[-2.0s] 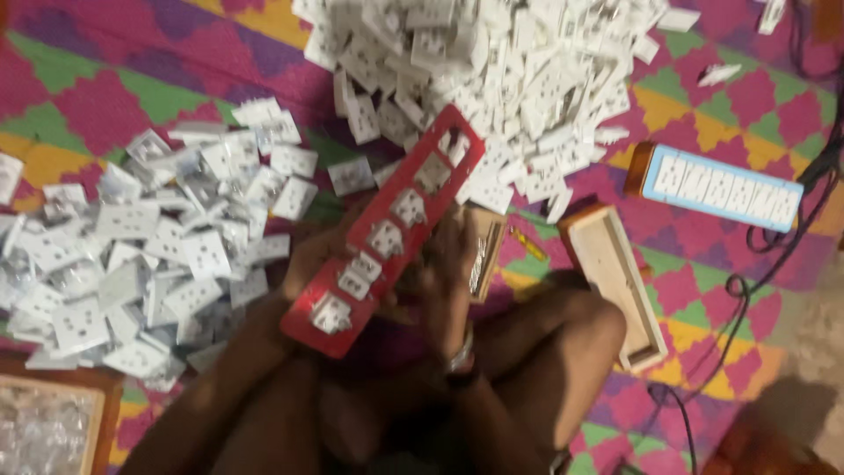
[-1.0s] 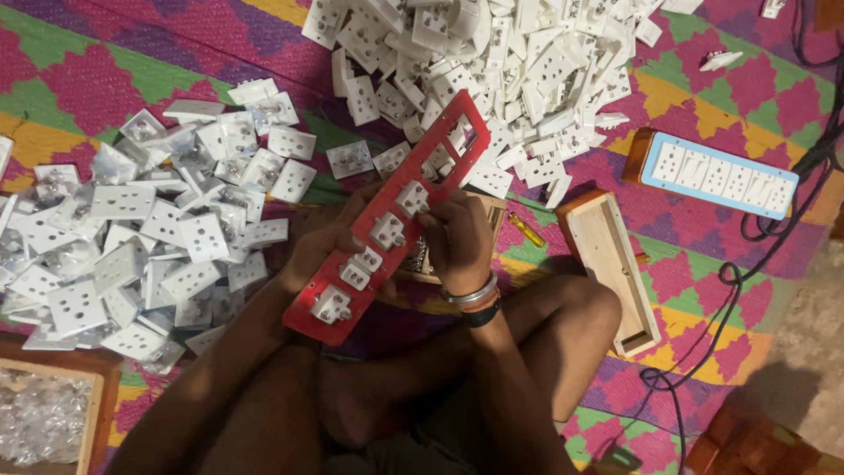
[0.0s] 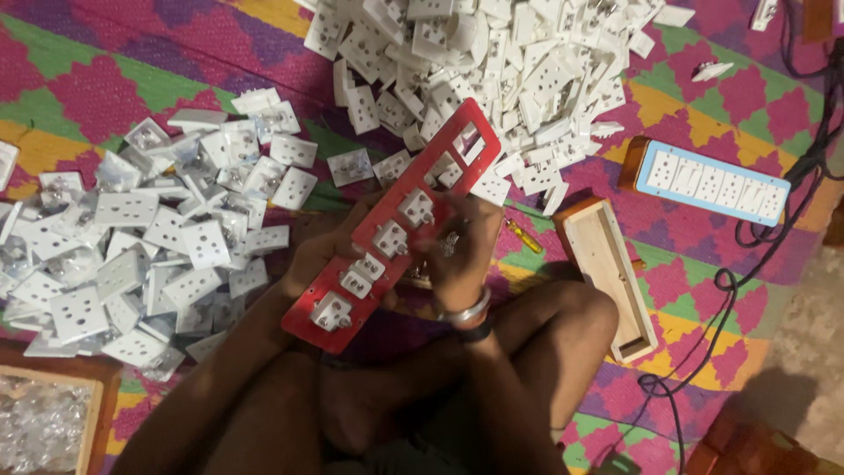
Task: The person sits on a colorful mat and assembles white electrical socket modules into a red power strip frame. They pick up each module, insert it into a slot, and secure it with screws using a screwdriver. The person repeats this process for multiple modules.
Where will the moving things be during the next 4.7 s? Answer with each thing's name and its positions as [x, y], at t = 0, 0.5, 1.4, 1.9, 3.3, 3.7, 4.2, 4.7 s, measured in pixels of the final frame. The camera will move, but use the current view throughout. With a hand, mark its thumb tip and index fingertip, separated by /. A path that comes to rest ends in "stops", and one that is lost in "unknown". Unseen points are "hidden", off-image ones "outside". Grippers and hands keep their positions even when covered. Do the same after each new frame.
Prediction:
red power strip frame: [392, 227] [381, 223] [387, 225] [387, 230] [404, 248] [404, 249] [386, 305] [412, 260]
left hand: [356, 249]/[393, 212] [354, 242]/[389, 206] [358, 252]/[387, 194] [372, 255]/[393, 195] [389, 279]/[420, 221] [386, 278]/[418, 219] [376, 327]/[405, 265] [401, 282]/[432, 223]
right hand: [417, 243]/[448, 206] [420, 269]/[410, 244] [448, 265]/[449, 246] [439, 262]/[440, 251] [438, 231]/[435, 225] [441, 238]/[438, 225] [420, 271]/[424, 271] [451, 223]/[453, 227]

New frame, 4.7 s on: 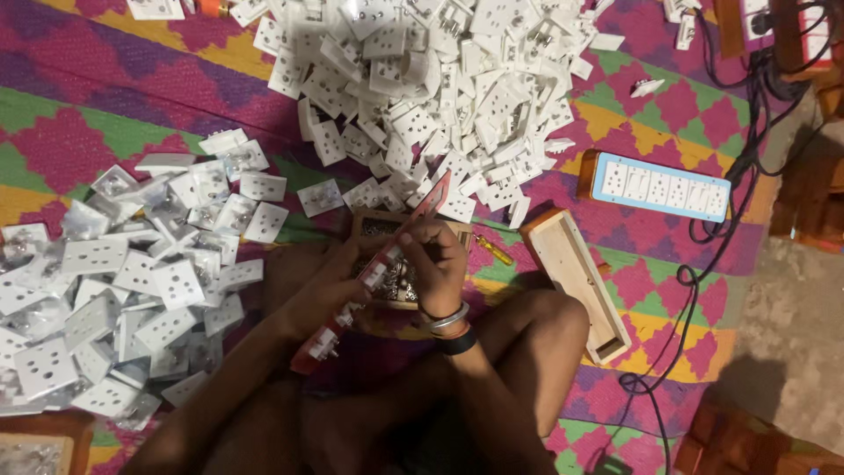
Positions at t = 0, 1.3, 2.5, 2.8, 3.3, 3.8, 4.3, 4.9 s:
red power strip frame: [373, 273] [379, 256] [306, 258] [313, 261] [310, 259] [312, 250] [307, 255] [301, 246]
white switch module: hidden hidden [385, 244] [370, 238] [368, 232] [382, 231] [366, 229] [348, 213]
left hand: [363, 294]/[390, 237] [375, 298]/[398, 235] [313, 283]/[306, 201] [317, 287]/[314, 212] [313, 280]/[311, 210] [315, 276]/[308, 206] [323, 275]/[305, 210] [325, 253]/[283, 205]
right hand: [407, 236]/[410, 240] [443, 215]/[436, 218] [394, 244]/[395, 221] [372, 247]/[377, 221] [367, 252]/[378, 208] [397, 237]/[403, 236] [374, 234]/[380, 234] [438, 94]/[463, 98]

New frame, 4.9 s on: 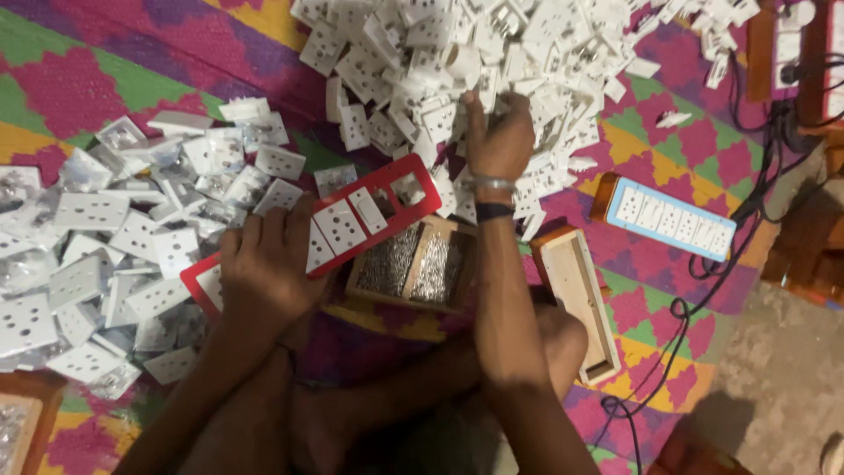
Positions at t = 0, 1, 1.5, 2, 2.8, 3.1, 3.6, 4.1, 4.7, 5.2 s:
white switch module: [368, 211] [371, 226] [367, 227] [374, 227] [372, 228] [372, 229] [372, 228] [373, 231] [382, 229] [383, 236]
white switch module: hidden [393, 239] [386, 219] [392, 222] [390, 223] [391, 224] [391, 222] [391, 224] [401, 223] [399, 228]
left hand: [336, 250]/[301, 194] [317, 271]/[308, 201] [319, 269]/[306, 203] [330, 261]/[312, 197] [330, 262]/[313, 200] [330, 261]/[315, 202] [323, 270]/[315, 203] [333, 263]/[315, 204] [331, 275]/[319, 208] [333, 274]/[320, 211]
right hand: [471, 98]/[495, 106] [404, 220]/[405, 220] [386, 232]/[389, 211] [382, 281]/[383, 256] [418, 253]/[415, 249] [415, 252]/[411, 245] [412, 250]/[412, 245] [407, 247]/[408, 244] [416, 240]/[430, 229] [416, 246]/[428, 240]

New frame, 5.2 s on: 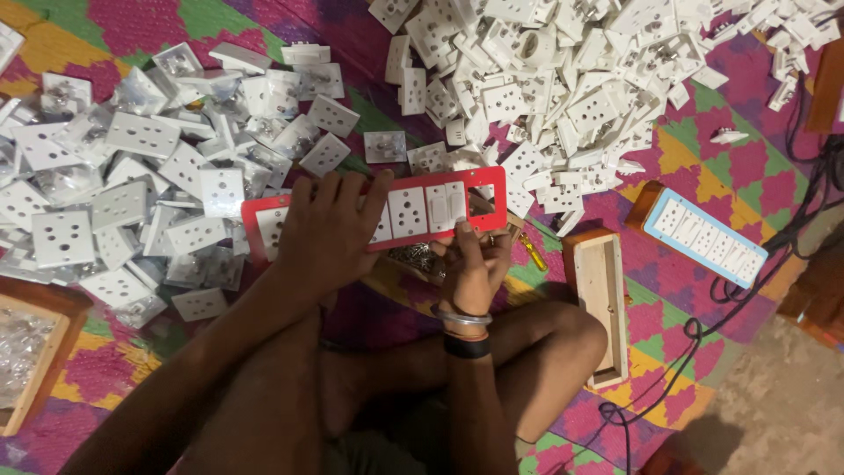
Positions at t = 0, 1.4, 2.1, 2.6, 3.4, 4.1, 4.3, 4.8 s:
white switch module: [438, 208] [439, 210] [442, 205] [431, 191] [432, 199] [434, 199] stops
right hand: [467, 225]/[480, 220] [469, 219]/[471, 225] [472, 224]/[471, 231] [416, 254]/[431, 240] [448, 240]/[449, 240] [445, 227]/[442, 226] [444, 222]/[442, 225] [449, 220]/[456, 235]

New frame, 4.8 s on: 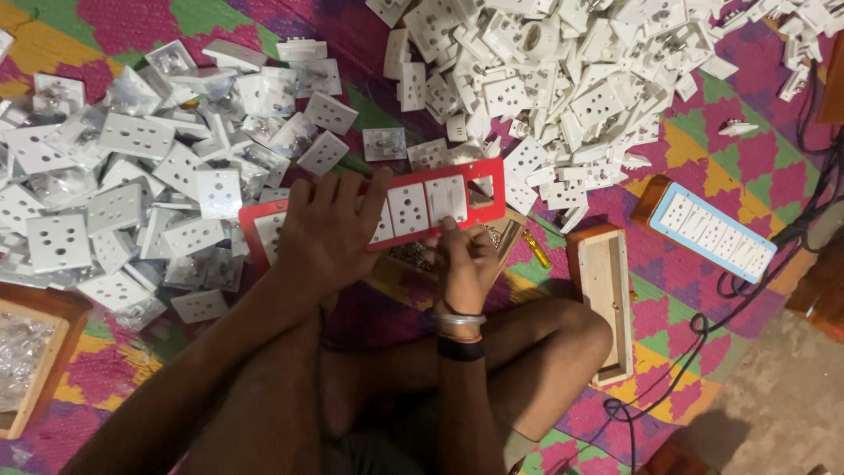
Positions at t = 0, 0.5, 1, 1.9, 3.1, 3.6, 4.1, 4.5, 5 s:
red power strip frame: [372, 214] [375, 212] [375, 211] [384, 239] [397, 232] [382, 247] [387, 246] stops
white switch module: [438, 202] [436, 199] [432, 198] [443, 228] [453, 220] [440, 243] stops
white switch module: [456, 198] [456, 195] [452, 193] [461, 225] [474, 217] [461, 242] stops
left hand: [381, 239]/[381, 168] [376, 244]/[379, 172] [381, 240]/[378, 168] [389, 269]/[402, 193] [408, 258]/[403, 193] [441, 279]/[433, 194] [434, 272]/[427, 212] [434, 271]/[425, 212] [439, 267]/[439, 207]
right hand: [451, 218]/[458, 233] [448, 219]/[458, 222] [459, 219]/[447, 226] [449, 241]/[449, 240] [475, 241]/[459, 242] [505, 249]/[492, 257] [498, 249]/[491, 262] [495, 249]/[487, 259] [497, 245]/[487, 251]

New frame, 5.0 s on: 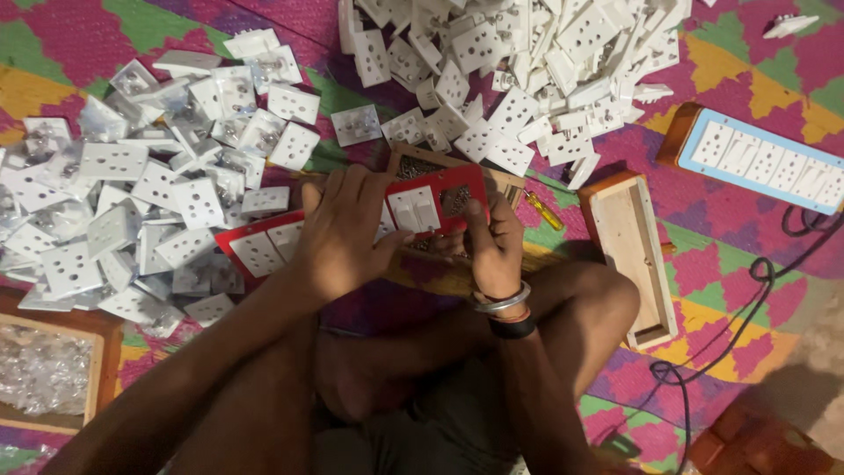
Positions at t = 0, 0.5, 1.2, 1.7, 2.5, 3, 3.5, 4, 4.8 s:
right hand: [475, 202]/[467, 210] [471, 207]/[461, 213] [475, 206]/[465, 213] [477, 214]/[465, 217] [469, 212]/[459, 214] [446, 240]/[458, 214] [428, 245]/[455, 219] [426, 238]/[453, 215] [455, 226]/[457, 210]

